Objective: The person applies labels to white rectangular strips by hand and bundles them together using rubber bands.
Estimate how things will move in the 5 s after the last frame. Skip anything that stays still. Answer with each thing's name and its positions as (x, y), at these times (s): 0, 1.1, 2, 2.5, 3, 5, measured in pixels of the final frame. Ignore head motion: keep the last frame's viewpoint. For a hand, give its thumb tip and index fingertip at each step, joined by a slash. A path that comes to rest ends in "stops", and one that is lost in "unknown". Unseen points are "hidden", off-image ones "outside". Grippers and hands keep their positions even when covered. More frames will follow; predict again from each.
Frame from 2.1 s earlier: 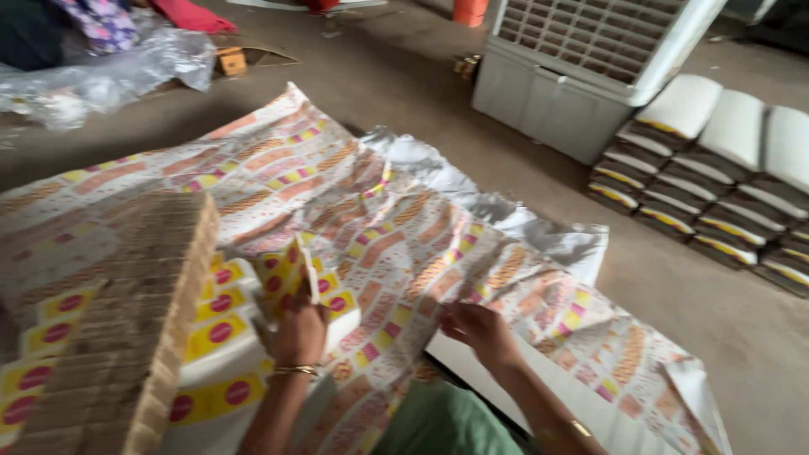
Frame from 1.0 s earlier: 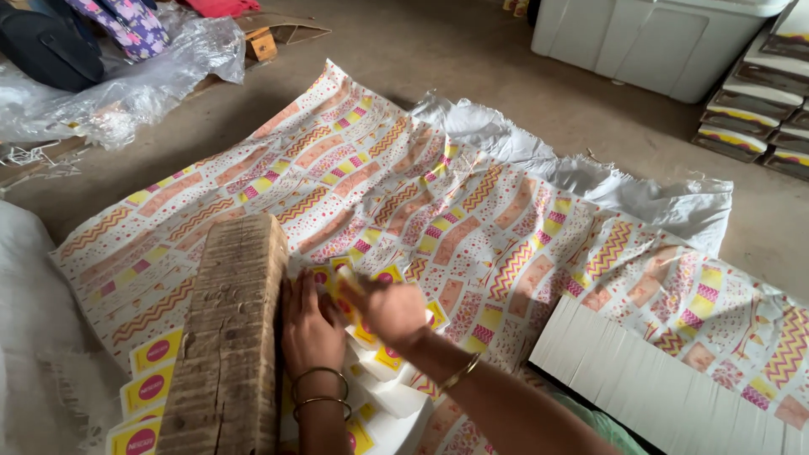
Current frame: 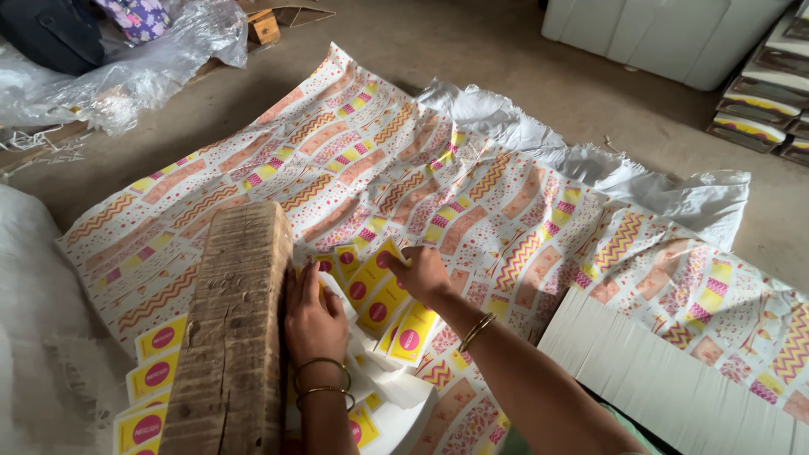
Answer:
small bunch of yellow labels with pink logos: (382, 300) outside outside outside outside (541, 448)
left hand: (329, 292)/(316, 261) (447, 368)/(442, 347) outside/(528, 447) (475, 440)/(476, 399) outside/(508, 422) (508, 413)/(511, 365)
right hand: (379, 259)/(394, 271) (762, 409)/(686, 404) outside outside outside outside

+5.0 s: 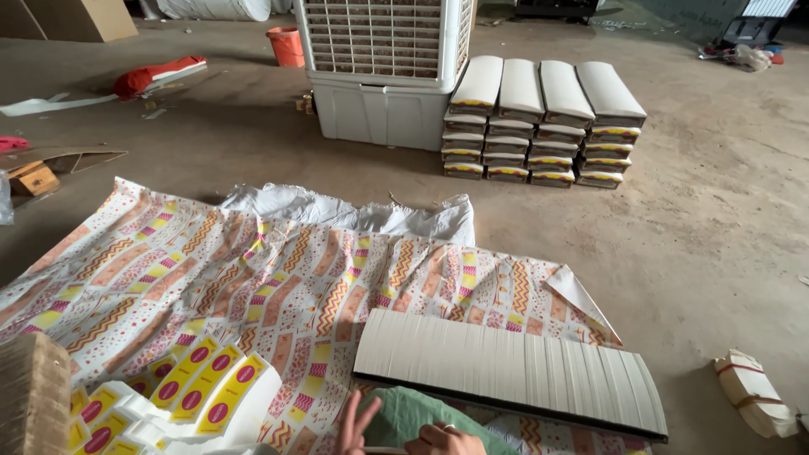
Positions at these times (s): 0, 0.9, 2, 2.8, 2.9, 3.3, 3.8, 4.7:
small bunch of yellow labels with pink logos: (389, 450) hidden (659, 381) (648, 384) (648, 384) (645, 388) (634, 385) (646, 380)
left hand: (366, 440)/(356, 395) (375, 433)/(377, 419) (625, 372)/(617, 329) (643, 370)/(618, 312) (644, 370)/(618, 312) (638, 370)/(621, 313) (638, 361)/(622, 310) (652, 363)/(617, 315)
right hand: outside/(415, 452) (405, 440)/(401, 436) (657, 358)/(667, 361) (645, 365)/(652, 368) (647, 367)/(653, 368) (648, 369)/(650, 368) (639, 364)/(646, 367) (647, 356)/(649, 354)

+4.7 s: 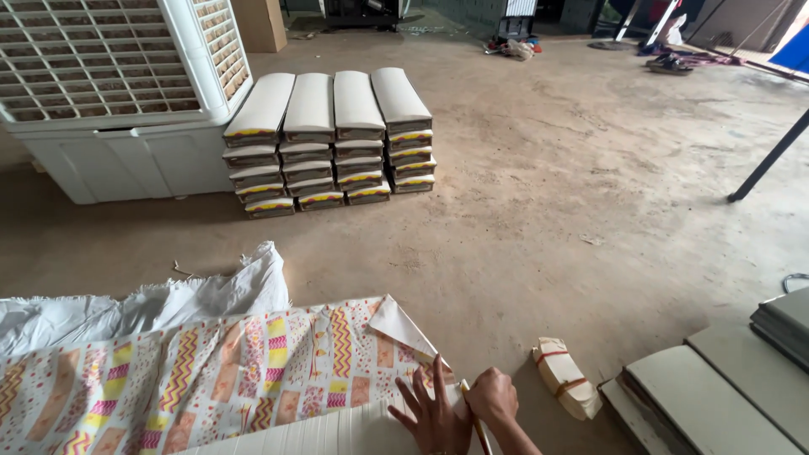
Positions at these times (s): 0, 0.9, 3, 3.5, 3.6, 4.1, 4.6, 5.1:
small bunch of yellow labels with pink logos: (477, 418) (482, 425) hidden hidden hidden outside outside outside
right hand: (473, 391)/(475, 387) (487, 434)/(494, 433) unknown

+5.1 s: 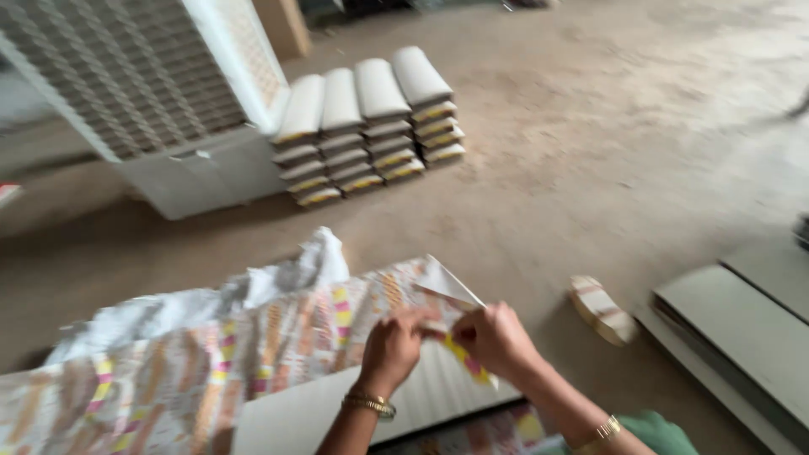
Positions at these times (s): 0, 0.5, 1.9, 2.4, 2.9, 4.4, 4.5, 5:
small bunch of yellow labels with pink logos: (465, 355) (531, 333) (533, 364) (519, 332) hidden (522, 350) stops
left hand: (420, 332)/(429, 314) (523, 337)/(493, 304) (520, 345)/(486, 305) unknown
right hand: (462, 337)/(459, 335) (534, 323)/(537, 319) (515, 336)/(524, 333) (516, 323)/(524, 318) (517, 315)/(519, 312) (529, 356)/(543, 358) (521, 339)/(534, 341) (510, 326)/(518, 324)

